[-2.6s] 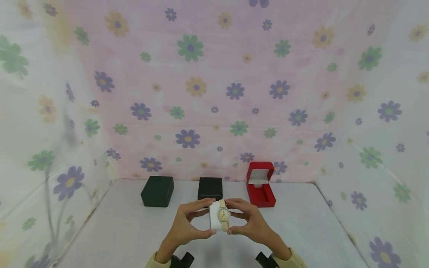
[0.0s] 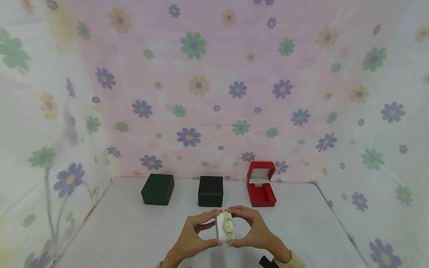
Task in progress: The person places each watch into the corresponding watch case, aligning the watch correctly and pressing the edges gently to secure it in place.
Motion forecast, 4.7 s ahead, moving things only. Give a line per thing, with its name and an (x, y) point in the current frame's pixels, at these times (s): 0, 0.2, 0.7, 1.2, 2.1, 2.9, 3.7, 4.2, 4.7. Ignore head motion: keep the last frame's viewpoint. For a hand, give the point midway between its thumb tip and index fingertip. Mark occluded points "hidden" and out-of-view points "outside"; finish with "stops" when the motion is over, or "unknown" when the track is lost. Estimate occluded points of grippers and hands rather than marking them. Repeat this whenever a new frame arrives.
right hand: (222, 224) (221, 221) (219, 220) (217, 222) (218, 217) (215, 214) (217, 216) (220, 223) (226, 221)

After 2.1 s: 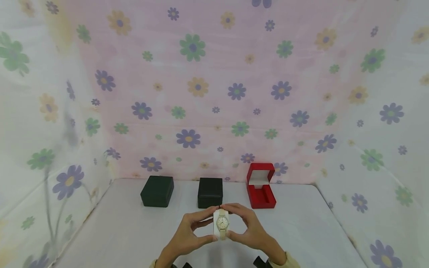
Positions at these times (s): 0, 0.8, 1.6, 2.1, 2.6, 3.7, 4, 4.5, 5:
cream watch on white cushion: (221, 224) (221, 224) (220, 225) (222, 226) (227, 225) (247, 233) (255, 223) (262, 202) (264, 193)
left hand: (212, 221) (213, 221) (209, 222) (212, 222) (218, 224) (240, 232) (248, 223) (255, 202) (257, 193)
right hand: (218, 218) (215, 215) (217, 217) (219, 225) (225, 223) (245, 230) (252, 221) (260, 202) (260, 193)

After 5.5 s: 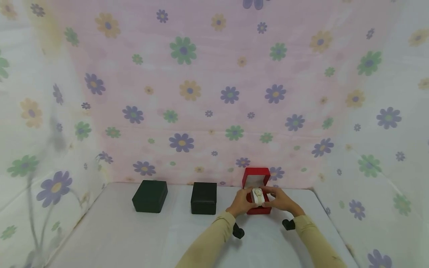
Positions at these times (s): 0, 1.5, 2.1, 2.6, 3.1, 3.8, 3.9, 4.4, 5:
left hand: (251, 196) (251, 198) (250, 198) (244, 192) (237, 172) (245, 168) (246, 168) (246, 171) (247, 175)
right hand: (255, 196) (254, 197) (253, 198) (261, 193) (269, 169) (262, 170) (262, 170) (262, 172) (262, 177)

